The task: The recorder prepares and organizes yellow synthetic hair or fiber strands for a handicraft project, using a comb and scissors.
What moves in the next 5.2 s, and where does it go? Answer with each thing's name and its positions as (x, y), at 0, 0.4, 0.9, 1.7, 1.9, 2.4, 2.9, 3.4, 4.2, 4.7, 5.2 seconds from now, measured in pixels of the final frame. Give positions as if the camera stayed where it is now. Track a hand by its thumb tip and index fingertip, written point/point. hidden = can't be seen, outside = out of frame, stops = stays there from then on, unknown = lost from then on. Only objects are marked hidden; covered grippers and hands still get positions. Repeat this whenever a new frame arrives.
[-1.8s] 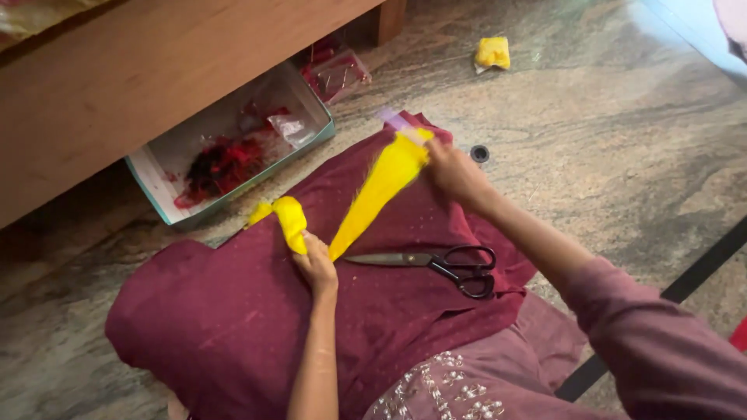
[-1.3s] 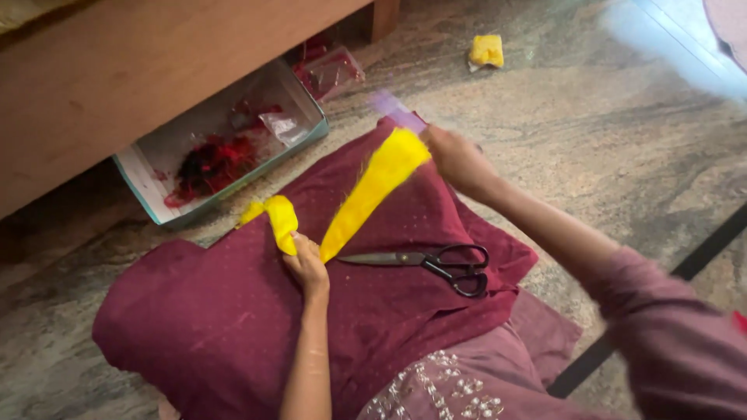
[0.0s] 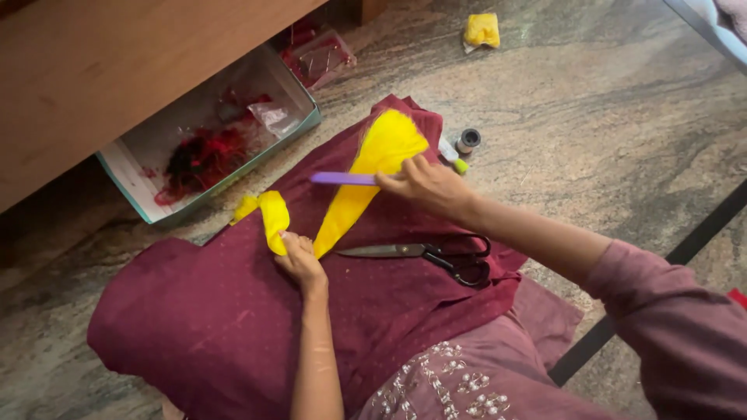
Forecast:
purple plastic comb: (347, 178) (373, 155) (377, 118) (404, 103) (382, 127) (423, 75) (454, 99) (444, 142) (354, 184) (397, 140) (407, 125)
right hand: (410, 176)/(382, 165) (431, 174)/(410, 156) (435, 154)/(433, 144) (432, 140)/(434, 138) (414, 156)/(421, 149) (447, 112)/(450, 112) (470, 144)/(468, 138) (454, 178)/(456, 171) (411, 197)/(389, 181) (440, 155)/(426, 144) (438, 154)/(440, 143)

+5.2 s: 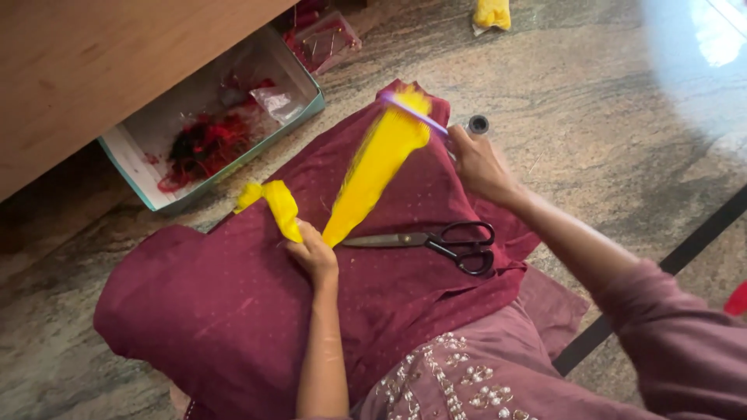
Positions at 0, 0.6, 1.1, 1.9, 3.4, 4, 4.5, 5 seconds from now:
thick yellow fiber bundle: (354, 201) (349, 204) (349, 201) (358, 205) (306, 180) (297, 166) (280, 175) (285, 180)
purple plastic comb: (417, 114) (417, 118) (432, 106) (477, 132) (583, 336) stops
left hand: (297, 220)/(312, 237) (295, 222)/(309, 240) (293, 223)/(307, 239) (273, 234)/(284, 251) (297, 62)/(357, 49) (251, 32)/(311, 25) (209, 42)/(278, 42) (211, 40)/(258, 44)
right hand: (448, 146)/(450, 135) (457, 154)/(460, 138) (465, 142)/(468, 136) (485, 159)/(481, 157) (339, 142)/(335, 131) (333, 119)/(329, 109) (302, 118)/(293, 116) (309, 120)/(298, 115)

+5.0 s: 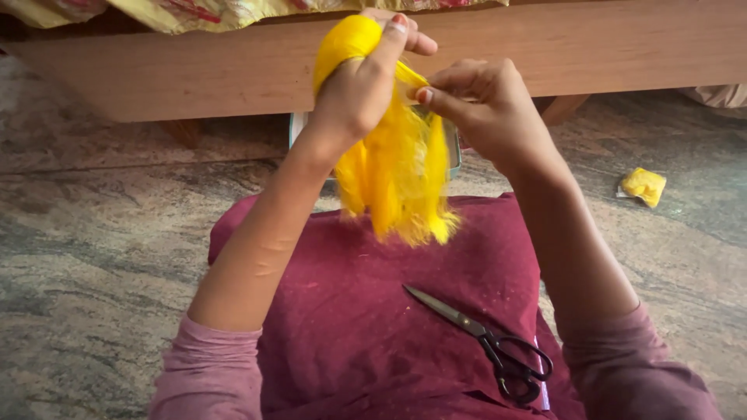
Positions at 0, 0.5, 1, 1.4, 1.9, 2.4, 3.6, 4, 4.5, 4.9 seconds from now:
thick yellow fiber bundle: (383, 131) (379, 129) (376, 134) (374, 133) (373, 144) (378, 135) (361, 134) (351, 140) (363, 149) (377, 136)
thin yellow fiber strand: hidden hidden hidden hidden hidden hidden (425, 98) (401, 163) (441, 237) (420, 195)
left hand: (395, 20)/(419, 40) (385, 17)/(399, 8) (387, 22)/(397, 14) (380, 20)/(393, 13) (381, 24)/(388, 21) (374, 24)/(395, 25) (359, 4)/(391, 22) (379, 5)/(415, 61) (430, 60)/(432, 76) (447, 87)/(442, 80)
right hand: (422, 98)/(417, 94) (429, 100)/(424, 87) (429, 87)/(411, 86) (418, 106)/(415, 100) (424, 105)/(411, 92) (409, 112)/(408, 101) (431, 102)/(416, 111) (442, 264)/(415, 244) (490, 289)/(476, 269) (429, 152)/(413, 146)

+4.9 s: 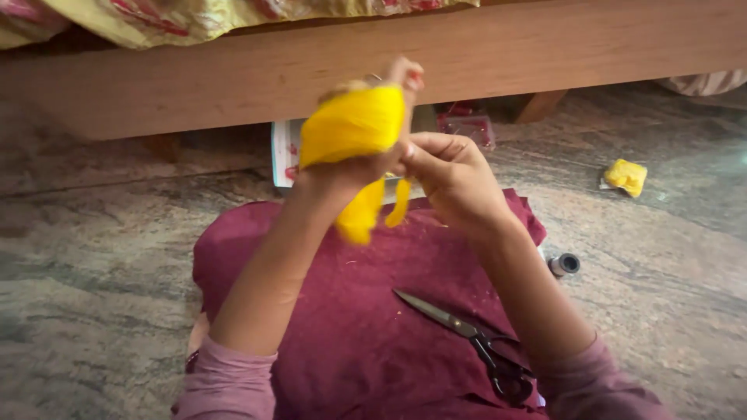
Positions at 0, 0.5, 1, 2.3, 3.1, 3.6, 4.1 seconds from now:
thick yellow fiber bundle: (354, 140) (263, 125) (316, 138) (436, 223) (283, 206) (328, 213) (367, 178)
thin yellow fiber strand: (402, 196) (385, 157) hidden (572, 156) (633, 223) (661, 253) (681, 244)
left hand: (419, 87)/(414, 80) (258, 18)/(294, 34) (324, 42)/(344, 60) (432, 202)/(497, 243) (175, 147)/(177, 132) (207, 122)/(242, 166) (373, 60)/(399, 89)
right hand: (407, 152)/(391, 147) (437, 208)/(431, 213) (452, 219)/(445, 219) (605, 132)/(602, 136) unknown

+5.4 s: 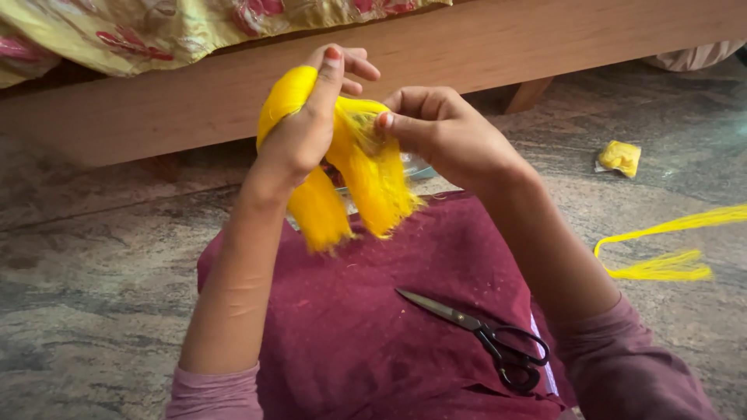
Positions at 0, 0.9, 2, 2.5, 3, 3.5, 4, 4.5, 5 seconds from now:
thick yellow fiber bundle: (344, 152) (337, 163) (324, 167) (319, 165) (318, 172) (311, 168) (293, 161) (314, 134) (291, 144)
left hand: (330, 50)/(369, 75) (319, 49)/(348, 66) (317, 50)/(353, 78) (373, 83)/(386, 117) (347, 59)/(370, 102) (357, 70)/(365, 94) (343, 50)/(348, 73) (367, 74)/(366, 69) (346, 56)/(353, 52)
right hand: (379, 124)/(371, 129) (376, 135)/(366, 131) (393, 168)/(378, 174) (434, 277)/(393, 263) (444, 305)/(408, 290) (444, 314)/(388, 283) (476, 239)/(483, 244) (360, 199)/(362, 167) (422, 246)/(412, 227)

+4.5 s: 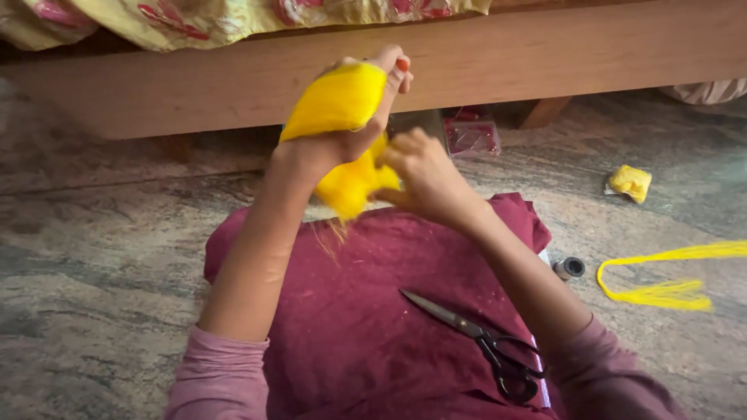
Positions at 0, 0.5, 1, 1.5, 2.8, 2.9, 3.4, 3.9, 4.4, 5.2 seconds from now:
thick yellow fiber bundle: (342, 131) (323, 137) (340, 129) (327, 129) (310, 145) (307, 146) (291, 137) (311, 139) (297, 138) (299, 140)
left hand: (403, 77)/(402, 73) (387, 58)/(392, 56) (400, 70)/(400, 64) (385, 59)/(390, 50) (357, 45)/(361, 65) (350, 39)/(356, 61) (322, 21)/(334, 27) (353, 26)/(358, 53) (345, 23)/(352, 50) (348, 22)/(354, 50)
right hand: (376, 198)/(381, 168) (428, 252)/(420, 232) (394, 162)/(381, 139) (448, 227)/(435, 204) (402, 162)/(397, 160) (411, 154)/(406, 155) (424, 231)/(420, 228) (371, 177)/(370, 155) (409, 170)/(404, 171) (412, 270)/(399, 258)

